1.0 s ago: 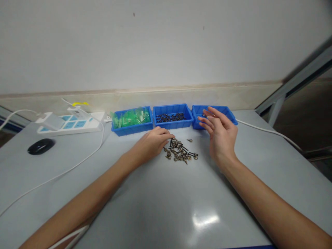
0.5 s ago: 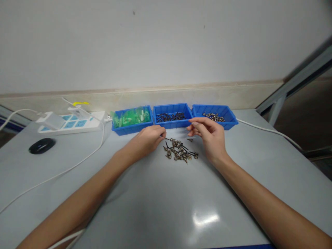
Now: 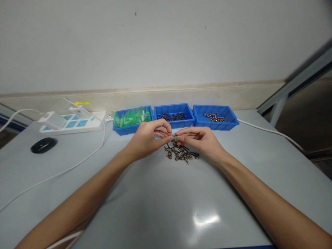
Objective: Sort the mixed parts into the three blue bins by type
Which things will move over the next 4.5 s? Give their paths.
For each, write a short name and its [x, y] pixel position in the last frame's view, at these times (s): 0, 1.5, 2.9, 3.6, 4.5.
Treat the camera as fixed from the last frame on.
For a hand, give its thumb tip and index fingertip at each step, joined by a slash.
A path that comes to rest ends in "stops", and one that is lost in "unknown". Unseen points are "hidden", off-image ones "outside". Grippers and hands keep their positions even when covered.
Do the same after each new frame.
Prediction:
silver screw: hidden [175, 140] [206, 115] hidden hidden
left hand: [174, 139]/[171, 135] [172, 147]/[171, 141] [171, 145]/[170, 149] [175, 141]/[176, 142] [176, 159]/[172, 147]
right hand: [178, 138]/[177, 136] [179, 138]/[178, 136] [207, 112]/[210, 111] [181, 142]/[179, 139] [186, 159]/[187, 152]

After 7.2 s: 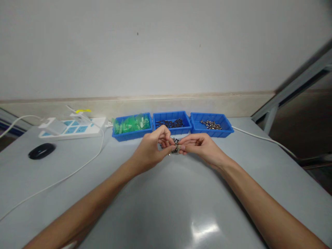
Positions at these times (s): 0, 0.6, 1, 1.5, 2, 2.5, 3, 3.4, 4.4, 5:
left hand: [177, 148]/[169, 143] [172, 153]/[174, 154] [174, 154]/[178, 148] [172, 149]/[176, 149] [169, 148]/[171, 149] [168, 149]/[170, 150] [179, 150]/[182, 149] [173, 136]/[173, 126] [179, 151]/[181, 148] [171, 133]/[169, 121]
right hand: [179, 148]/[178, 145] [192, 132]/[192, 129] [190, 148]/[181, 145] [181, 146]/[179, 138] [184, 133]/[184, 128] [187, 149]/[182, 147] [185, 151]/[188, 145] [180, 147]/[184, 143] [183, 151]/[185, 144] [182, 143]/[181, 137]

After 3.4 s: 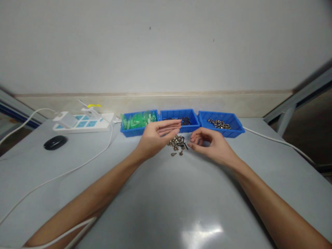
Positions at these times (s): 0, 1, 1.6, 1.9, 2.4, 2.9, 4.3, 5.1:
black screw: hidden hidden [185, 143] [187, 144] [190, 144] [194, 144] hidden hidden
left hand: [181, 133]/[181, 123] [187, 148]/[190, 145] [180, 130]/[177, 118] [178, 133]/[181, 131] [179, 140]/[184, 139] [180, 141]/[186, 141] [180, 130]/[180, 126] [178, 136]/[182, 136]
right hand: [188, 145]/[191, 141] [191, 148]/[193, 141] [190, 141]/[188, 135] [191, 145]/[185, 142] [192, 147]/[185, 139] [197, 147]/[189, 142] [189, 147]/[180, 145] [190, 144]/[187, 146]

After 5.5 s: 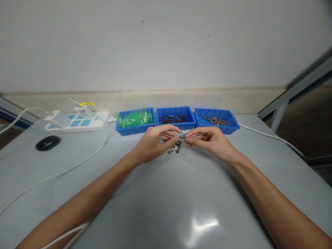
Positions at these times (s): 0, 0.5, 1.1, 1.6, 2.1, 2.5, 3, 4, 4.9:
left hand: [180, 139]/[182, 135] [178, 132]/[178, 127] [174, 132]/[178, 131] [173, 133]/[178, 132] [173, 134]/[178, 133] [173, 134]/[178, 133] [173, 134]/[178, 133] [172, 137]/[177, 139] [172, 139]/[177, 140]
right hand: [186, 140]/[185, 139] [185, 141]/[182, 135] [181, 148]/[177, 145] [184, 147]/[177, 144] [183, 147]/[177, 146] [183, 150]/[177, 149] [183, 149]/[178, 148] [184, 156]/[181, 154] [187, 153]/[184, 156]

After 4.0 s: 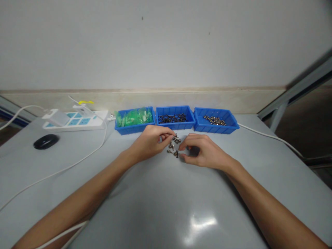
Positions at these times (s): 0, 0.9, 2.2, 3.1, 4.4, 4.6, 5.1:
left hand: [171, 137]/[176, 138] [172, 138]/[176, 140] [171, 144]/[175, 145] [168, 142]/[173, 142] [163, 139]/[169, 139] [161, 138]/[168, 136] [169, 134]/[169, 135]
right hand: [183, 156]/[180, 153] [186, 153]/[183, 155] [189, 132]/[189, 129] [182, 147]/[174, 143] [185, 144]/[180, 139] [182, 128]/[182, 123] [179, 137]/[178, 132]

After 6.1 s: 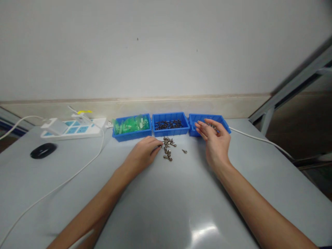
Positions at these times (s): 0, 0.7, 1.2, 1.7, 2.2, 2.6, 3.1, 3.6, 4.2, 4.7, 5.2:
silver screw: [162, 146] [170, 147] [172, 149] hidden hidden hidden hidden hidden hidden hidden hidden
silver screw: hidden hidden hidden hidden [169, 146] [170, 149] [200, 123] hidden hidden hidden hidden
silver screw: hidden hidden hidden hidden hidden hidden hidden [171, 158] [173, 151] [198, 124] hidden
left hand: [160, 147]/[163, 147] [170, 149]/[162, 138] [172, 151]/[166, 143] [166, 159]/[168, 161] [168, 147]/[165, 145] [172, 147]/[167, 148] [170, 157]/[172, 157] [173, 158]/[173, 160] [170, 150]/[169, 146] [172, 158]/[175, 159] [171, 150]/[170, 141]
right hand: [200, 123]/[204, 121] [172, 151]/[171, 146] [173, 150]/[170, 146] [195, 125]/[201, 118] [173, 150]/[170, 144] [172, 152]/[171, 148] [199, 124]/[204, 119] [187, 133]/[186, 129] [173, 154]/[171, 150] [199, 124]/[207, 115] [176, 151]/[172, 145]

